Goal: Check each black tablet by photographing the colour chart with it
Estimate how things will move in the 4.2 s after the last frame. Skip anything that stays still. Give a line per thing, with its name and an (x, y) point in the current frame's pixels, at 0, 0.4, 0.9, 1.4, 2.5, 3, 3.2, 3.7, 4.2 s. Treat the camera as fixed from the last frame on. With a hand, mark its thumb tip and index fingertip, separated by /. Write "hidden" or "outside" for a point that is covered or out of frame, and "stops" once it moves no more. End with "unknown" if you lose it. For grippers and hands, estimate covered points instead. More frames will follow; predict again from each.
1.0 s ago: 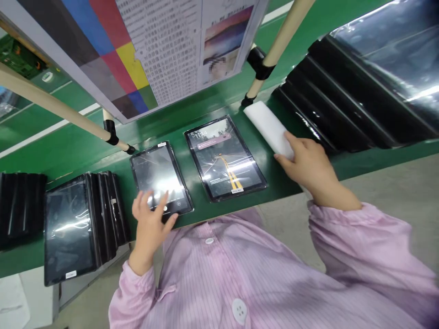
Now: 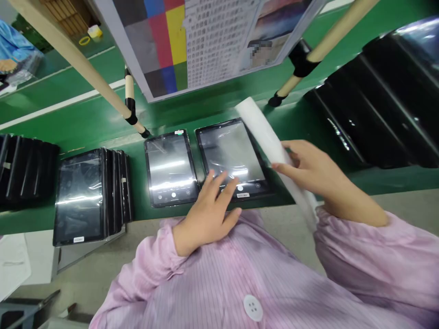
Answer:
white foam strip: (280, 161) (264, 159) (270, 161) (255, 161) (344, 193) (338, 161) (307, 161) (315, 168) (315, 168)
left hand: (236, 210)/(235, 181) (176, 216)/(178, 200) (174, 218)/(178, 205) (177, 222)/(179, 209) (229, 208)/(234, 192) (186, 210)/(188, 196) (184, 209)/(186, 196) (165, 203)/(143, 177) (137, 180)/(145, 177)
right hand: (271, 163)/(269, 148) (240, 165)/(228, 156) (240, 168)/(230, 158) (237, 168)/(229, 158) (313, 184)/(303, 165) (309, 158)/(323, 138) (287, 156)/(301, 138) (256, 182)/(261, 151) (253, 169)/(259, 144)

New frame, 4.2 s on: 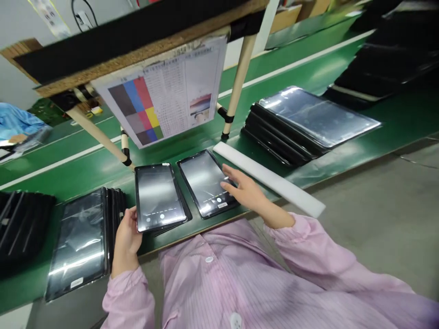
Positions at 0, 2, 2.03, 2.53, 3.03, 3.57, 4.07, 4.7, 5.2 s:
black tablet: (160, 196) (169, 174) (171, 174) (181, 185) (164, 198) (154, 209) stops
black tablet: (208, 183) (208, 183) (208, 183) (208, 183) (208, 183) (210, 183) (212, 183) (206, 169) (174, 159)
left hand: (135, 208)/(141, 207) (144, 210)/(148, 193) (144, 208)/(147, 193) (152, 204)/(146, 192) (143, 198)/(142, 194) (212, 206)/(196, 193) (210, 204)/(194, 192) (193, 201)/(171, 187) (194, 207)/(142, 195)
right hand: (221, 183)/(220, 166) (220, 164)/(189, 157) (222, 165)/(190, 153) (204, 164)/(194, 131) (225, 169)/(225, 164) (224, 175)/(222, 169) (220, 179)/(220, 168) (232, 181)/(229, 154) (223, 164)/(194, 171)

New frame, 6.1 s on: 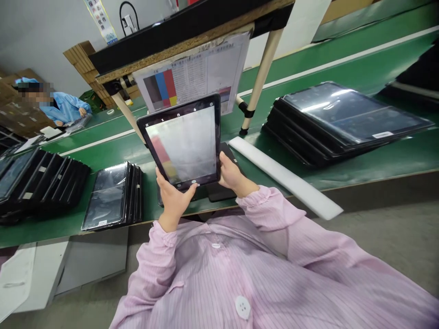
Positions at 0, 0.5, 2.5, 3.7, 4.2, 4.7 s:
black tablet: (182, 145) (183, 141) (221, 168) (220, 169) (220, 169) (223, 172)
left hand: (194, 183)/(155, 168) (192, 178)/(158, 163) (201, 170)/(193, 162) (181, 183)/(182, 178) (183, 181)/(182, 174) (212, 176)/(200, 167)
right hand: (215, 149)/(197, 154) (213, 145)/(196, 149) (241, 135)/(232, 134) (237, 165)/(230, 169) (240, 164)/(232, 164) (245, 159)/(242, 152)

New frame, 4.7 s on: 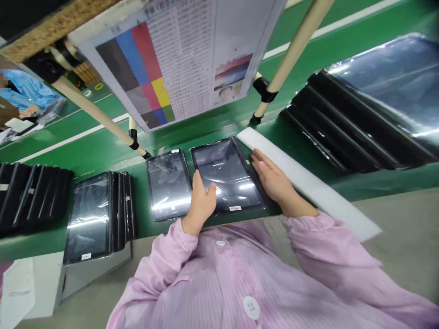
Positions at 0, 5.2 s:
black tablet: (227, 177) (268, 195)
left hand: (214, 184)/(199, 169) (213, 199)/(218, 181)
right hand: (257, 161)/(252, 149) (374, 209)/(303, 153)

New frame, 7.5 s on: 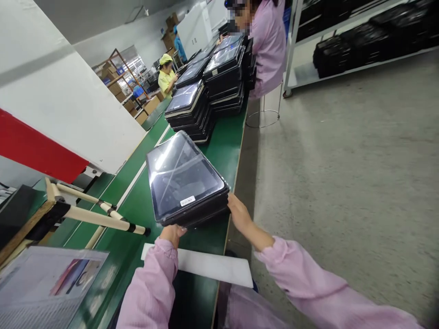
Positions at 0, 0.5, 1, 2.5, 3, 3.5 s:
stack of black tablets: (187, 183) (220, 127) (221, 111) hidden hidden (227, 106)
right hand: (225, 196)/(217, 186) (241, 166)/(246, 156) (241, 146)/(244, 139) unknown

